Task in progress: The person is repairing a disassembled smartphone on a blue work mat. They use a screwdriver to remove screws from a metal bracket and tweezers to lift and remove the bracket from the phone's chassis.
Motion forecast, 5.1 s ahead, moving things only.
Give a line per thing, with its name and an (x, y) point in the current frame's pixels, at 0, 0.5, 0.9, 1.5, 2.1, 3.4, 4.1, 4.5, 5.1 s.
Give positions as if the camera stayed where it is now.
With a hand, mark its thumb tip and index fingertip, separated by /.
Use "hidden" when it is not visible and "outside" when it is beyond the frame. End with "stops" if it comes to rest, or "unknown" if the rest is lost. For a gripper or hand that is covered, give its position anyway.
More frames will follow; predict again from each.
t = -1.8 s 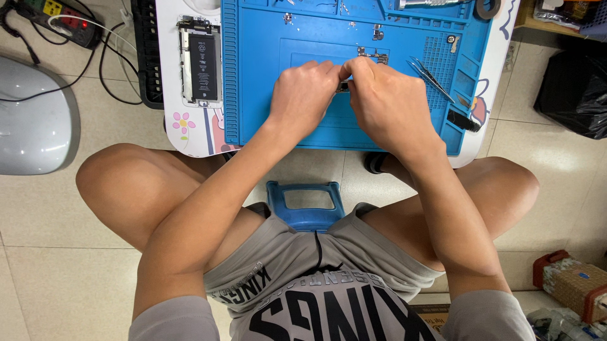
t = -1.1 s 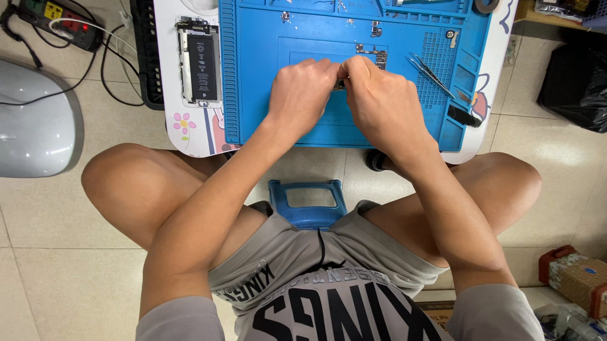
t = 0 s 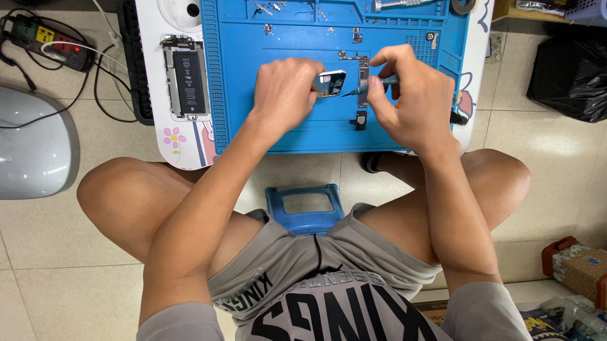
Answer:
white smartphone chassis: (325, 84) (329, 87) (332, 89) (331, 87) (333, 91) stops
light blue precision screwdriver: (377, 85) (430, 48) (451, 28) (445, 38) (427, 51) (362, 23) (360, 9) (355, 3) (354, 8)
left hand: (306, 88)/(309, 87) (308, 87)/(312, 89) (299, 89)/(316, 90) (307, 88)/(320, 85) (301, 90)/(319, 90) (300, 94)/(318, 94) stops
right hand: (374, 79)/(377, 65) (441, 33)/(442, 42) (483, 23)/(458, 27) (488, 17)/(452, 25) (459, 20)/(427, 39) (365, 25)/(354, 5) (359, 10)/(369, 15) (356, 7)/outside (358, 13)/(362, 5)

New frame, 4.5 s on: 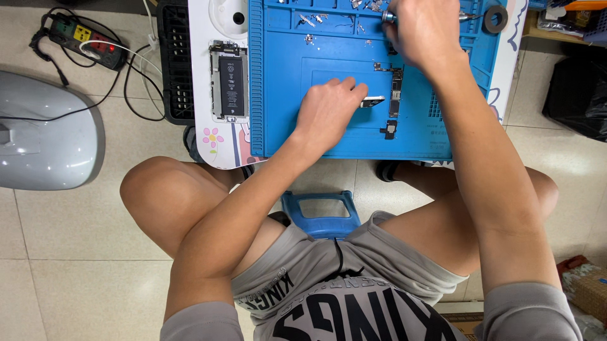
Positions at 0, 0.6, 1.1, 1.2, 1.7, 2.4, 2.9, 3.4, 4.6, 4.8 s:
white smartphone chassis: (368, 101) (367, 101) (366, 101) (365, 101) (361, 102) (352, 94) (353, 92) (353, 94) (368, 86) (359, 96)
light blue precision screwdriver: (389, 18) (388, 23) (387, 31) (392, 29) (401, 41) (389, 93) (388, 103) (397, 106) (395, 107) (398, 100)
left hand: (331, 105)/(351, 103) (330, 105)/(351, 103) (350, 113)/(366, 88) (359, 120)/(367, 86) (381, 90)/(375, 76) (370, 90)/(369, 89) (375, 92)/(368, 88) (372, 90)/(368, 86) (373, 91)/(372, 91) (375, 93)/(377, 95)
right hand: (390, 22)/(400, 16) (391, 27)/(396, 20) (388, 33)/(392, 16) (396, 31)/(395, 16) (401, 46)/(394, 37) (384, 101)/(376, 96) (385, 106)/(376, 97) (373, 104)/(370, 91) (368, 96)/(381, 81) (364, 106)/(384, 87)

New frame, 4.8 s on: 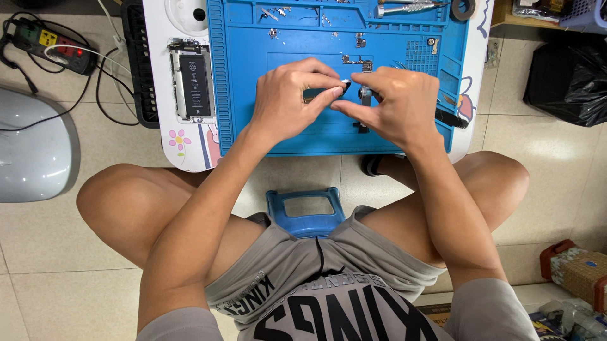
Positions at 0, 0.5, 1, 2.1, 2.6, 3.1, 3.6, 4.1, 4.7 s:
white smartphone chassis: (324, 91) (336, 93) (337, 98) (333, 101) stops
light blue precision screwdriver: (365, 94) (368, 104) (414, 81) (383, 84) stops
left hand: (340, 87)/(343, 89) (335, 77)/(340, 73) (339, 84)/(343, 82) (342, 89)/(342, 83) (342, 88)/(343, 84) (342, 89)/(342, 84) (342, 90)/(344, 85) (342, 90)/(344, 84) (341, 88)/(342, 79)
right hand: (331, 101)/(350, 81) (342, 99)/(350, 76) (451, 52)/(392, 59) (374, 68)/(363, 80) stops

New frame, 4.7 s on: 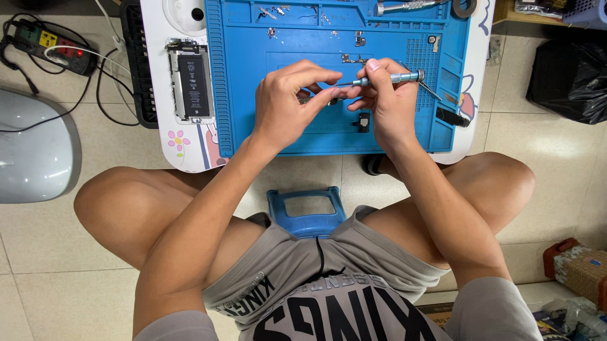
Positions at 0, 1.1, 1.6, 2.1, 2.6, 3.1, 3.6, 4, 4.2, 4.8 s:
white smartphone chassis: (331, 100) (331, 99) (333, 95) (329, 92) (325, 90) (321, 92) stops
light blue precision screwdriver: (381, 80) (381, 79) (394, 69) (398, 69) (353, 90) (345, 88) (344, 88) stops
left hand: (339, 86)/(340, 77) (338, 84)/(338, 81) (335, 93)/(337, 70) (301, 90)/(333, 77) (308, 88)/(332, 70) (308, 87)/(331, 74) (309, 87)/(331, 76) (309, 87)/(329, 79) (309, 87)/(329, 79) (305, 89)/(323, 83)
right hand: (370, 62)/(360, 76) (370, 61)/(359, 75) (397, 50)/(386, 66) (404, 56)/(394, 64) (339, 88)/(349, 79) (334, 83)/(338, 83) (332, 81)/(337, 83) (332, 82)/(336, 84) stops

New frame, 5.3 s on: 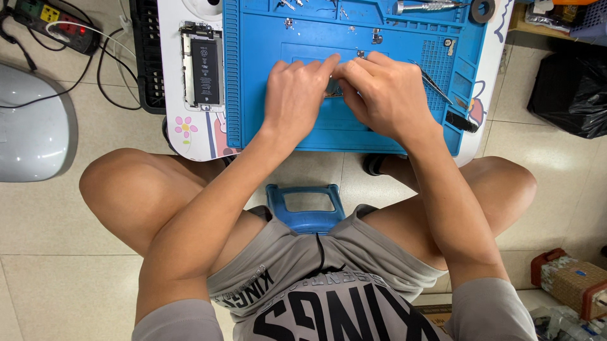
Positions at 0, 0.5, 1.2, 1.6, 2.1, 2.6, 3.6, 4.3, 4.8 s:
left hand: (317, 84)/(335, 57) (321, 87)/(319, 82) (319, 85)/(319, 80) (322, 90)/(321, 77) (317, 83)/(317, 81) (322, 89)/(320, 81) (321, 90)/(318, 82) (326, 98)/(322, 79) (336, 92)/(323, 85)
right hand: (344, 74)/(347, 80) (340, 72)/(340, 78) (352, 76)/(343, 73) (350, 75)/(342, 62) (348, 76)/(336, 68) (350, 82)/(345, 75) (340, 77)/(354, 83) (345, 77)/(348, 75) (407, 77)/(407, 65)

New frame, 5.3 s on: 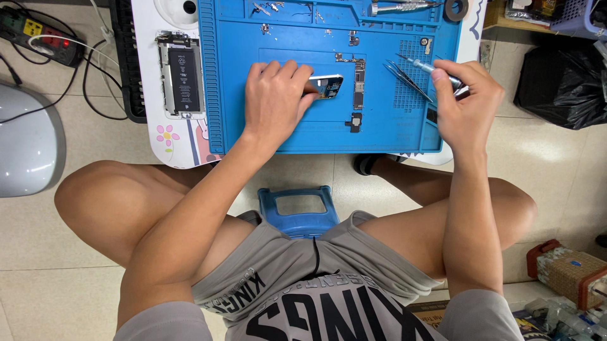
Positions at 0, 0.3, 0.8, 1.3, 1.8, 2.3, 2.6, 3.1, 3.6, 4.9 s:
light blue precision screwdriver: (432, 71) (457, 60) (474, 40) (456, 48) stops
dark metal tweezers: (414, 84) (414, 84) (414, 84) (414, 84) (414, 84) (414, 84) (414, 84) (406, 75) (393, 38) (350, 26)
left hand: (316, 94)/(307, 79) (317, 93)/(307, 72) (317, 93)/(305, 76) (313, 95)/(305, 77) (309, 93)/(305, 80) (313, 92)/(305, 79) (313, 93)/(305, 78) (312, 94)/(304, 80) (311, 95)/(304, 83) (307, 98)/(318, 60)
right hand: (435, 68)/(433, 61) (463, 64)/(465, 52) (478, 46)/(483, 34) (451, 58)/(455, 47) (448, 54)/(456, 49) (412, 68)/(420, 57) (401, 76)/(408, 65) (401, 77)/(407, 73) (402, 30)/(395, 27) (349, 25)/(349, 25)

